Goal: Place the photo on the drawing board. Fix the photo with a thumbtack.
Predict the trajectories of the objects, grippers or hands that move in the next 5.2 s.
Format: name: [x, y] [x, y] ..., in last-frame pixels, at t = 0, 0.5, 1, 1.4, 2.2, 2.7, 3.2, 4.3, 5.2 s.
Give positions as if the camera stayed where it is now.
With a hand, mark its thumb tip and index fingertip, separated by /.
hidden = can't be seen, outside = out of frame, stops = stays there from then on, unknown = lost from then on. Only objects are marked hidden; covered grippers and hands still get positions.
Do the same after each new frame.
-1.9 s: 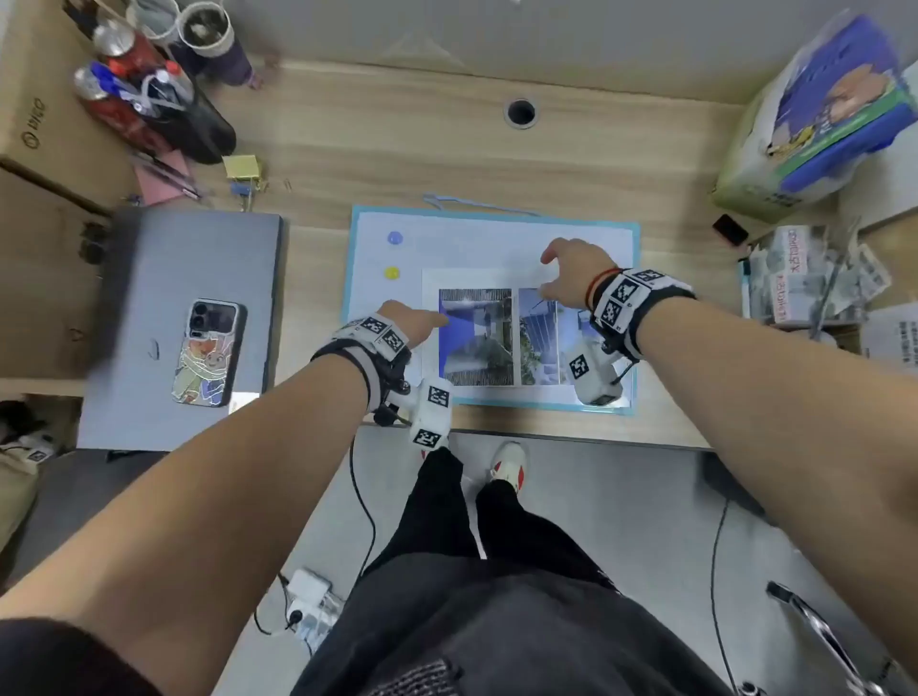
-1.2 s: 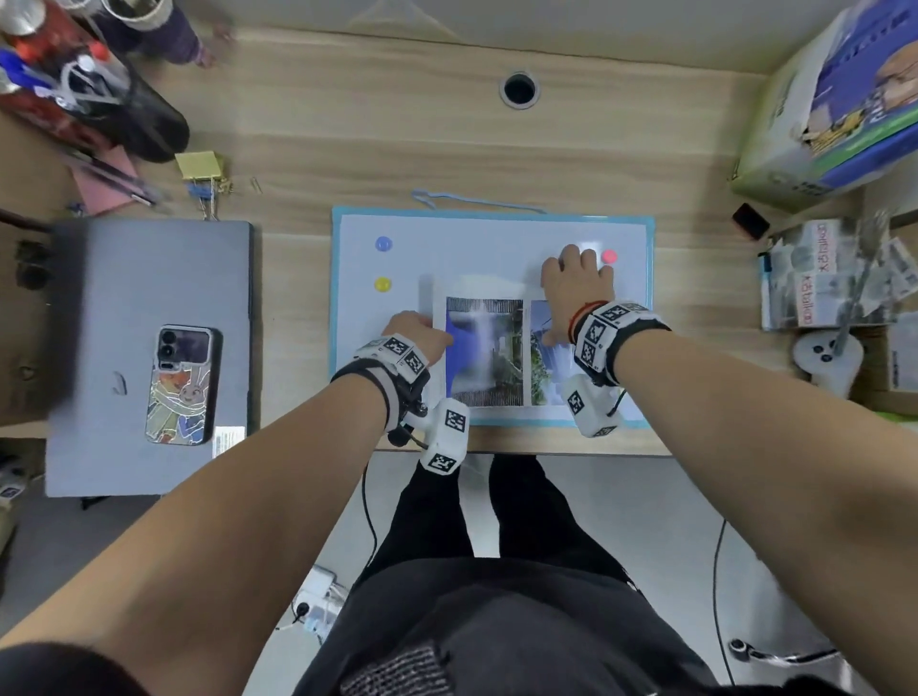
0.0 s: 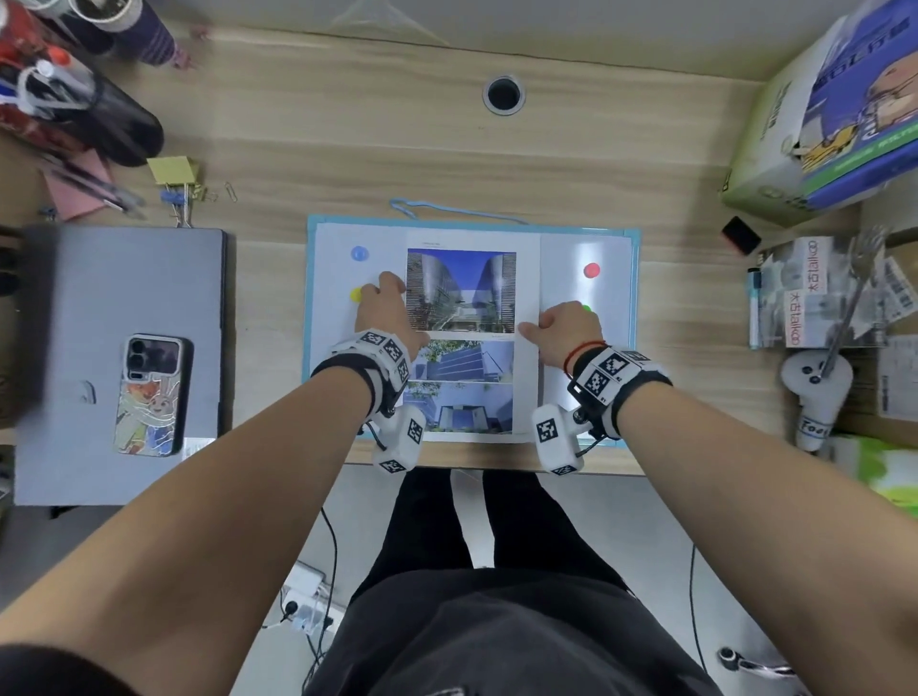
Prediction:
yellow round magnet: [356, 296] [356, 296] [356, 296] hidden hidden [377, 309] [424, 249] [414, 237] [414, 237]
blue round magnet: [359, 254] [359, 254] [359, 254] [359, 254] [359, 254] [359, 254] hidden hidden [506, 258]
left hand: [430, 338]/[400, 295] [428, 333]/[400, 293] [428, 333]/[400, 293] [416, 311]/[383, 281] [383, 294]/[361, 279] [380, 312]/[374, 306] [416, 240]/[422, 237] [386, 250]/[369, 227] [493, 258]/[507, 252]
right hand: [523, 323]/[552, 341] [517, 321]/[544, 338] [520, 320]/[545, 329] [520, 303]/[543, 313] [445, 325]/[454, 316] [445, 322]/[454, 317] [446, 324]/[455, 314] [448, 326]/[454, 316] [510, 259]/[509, 256]

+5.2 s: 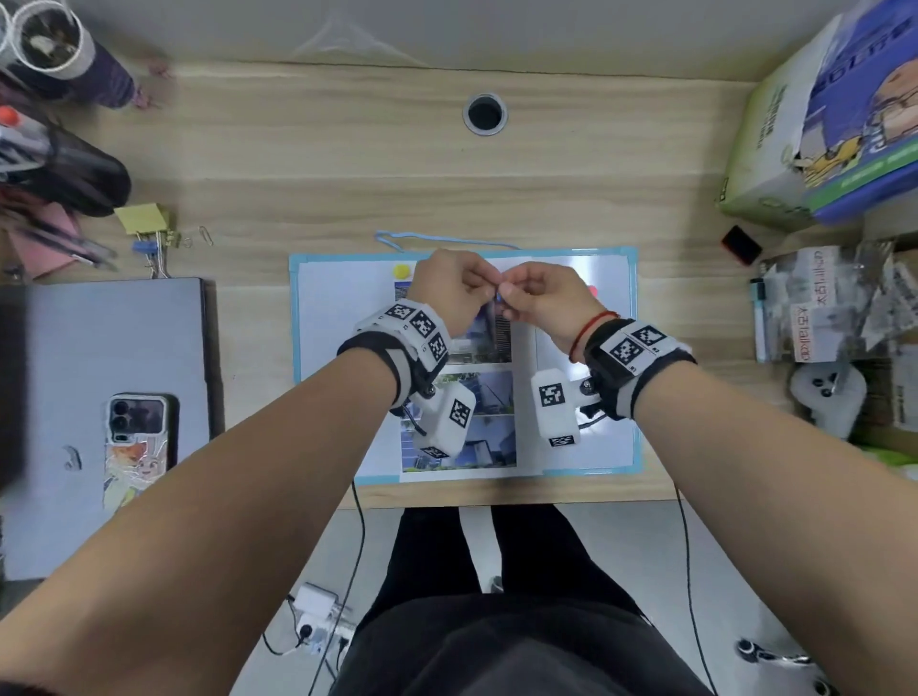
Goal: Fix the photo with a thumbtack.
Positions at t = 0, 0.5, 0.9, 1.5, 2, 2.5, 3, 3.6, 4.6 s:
blue round magnet: [498, 291] [522, 269] stops
left hand: [485, 292]/[498, 285] [466, 347]/[459, 309] [465, 347]/[458, 311] [467, 348]/[460, 322] [490, 421]/[464, 400] [496, 447]/[460, 411] [483, 418]/[452, 399] [456, 392]/[432, 390] [377, 436]/[371, 437]
right hand: [502, 291]/[501, 288] [522, 267]/[524, 264] [522, 261]/[521, 258] [579, 337]/[587, 326] [524, 442]/[529, 428] [530, 473]/[531, 461] [544, 394]/[561, 394] [559, 336]/[559, 328] [413, 475]/[409, 467]

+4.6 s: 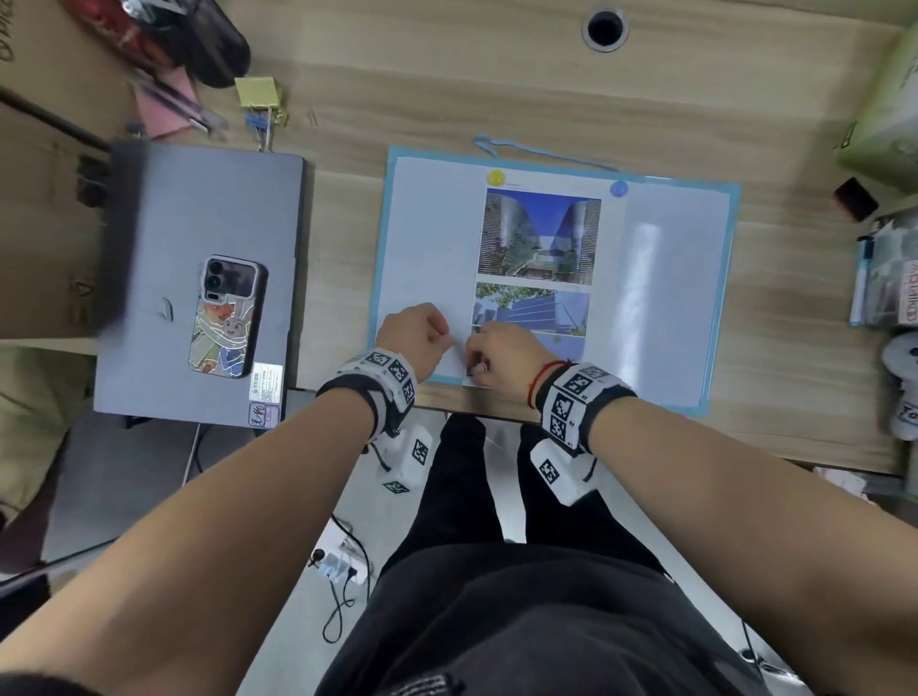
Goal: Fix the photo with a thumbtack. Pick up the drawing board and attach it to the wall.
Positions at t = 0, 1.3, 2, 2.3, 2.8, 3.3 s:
printed photo sheet: [542, 284] [542, 284] [542, 284] [592, 217] outside outside
blue-framed whiteboard: [551, 281] [551, 281] [560, 285] [597, 212] outside outside
yellow round magnet: [496, 178] [496, 178] [496, 178] [527, 84] outside outside
blue round magnet: [620, 188] [620, 188] [620, 188] [682, 97] outside outside
green round magnet: [632, 385] [632, 385] [632, 385] [698, 332] outside outside
red round magnet: [685, 225] [685, 225] [685, 225] [499, 323] [543, 66] [554, 7]
left hand: [448, 337]/[443, 335] [437, 329]/[368, 279] [476, 249]/[367, 251] [498, 178]/[378, 187] outside outside
right hand: [480, 376]/[475, 370] [489, 341]/[488, 323] [673, 289]/[748, 287] [730, 215]/[791, 222] outside outside

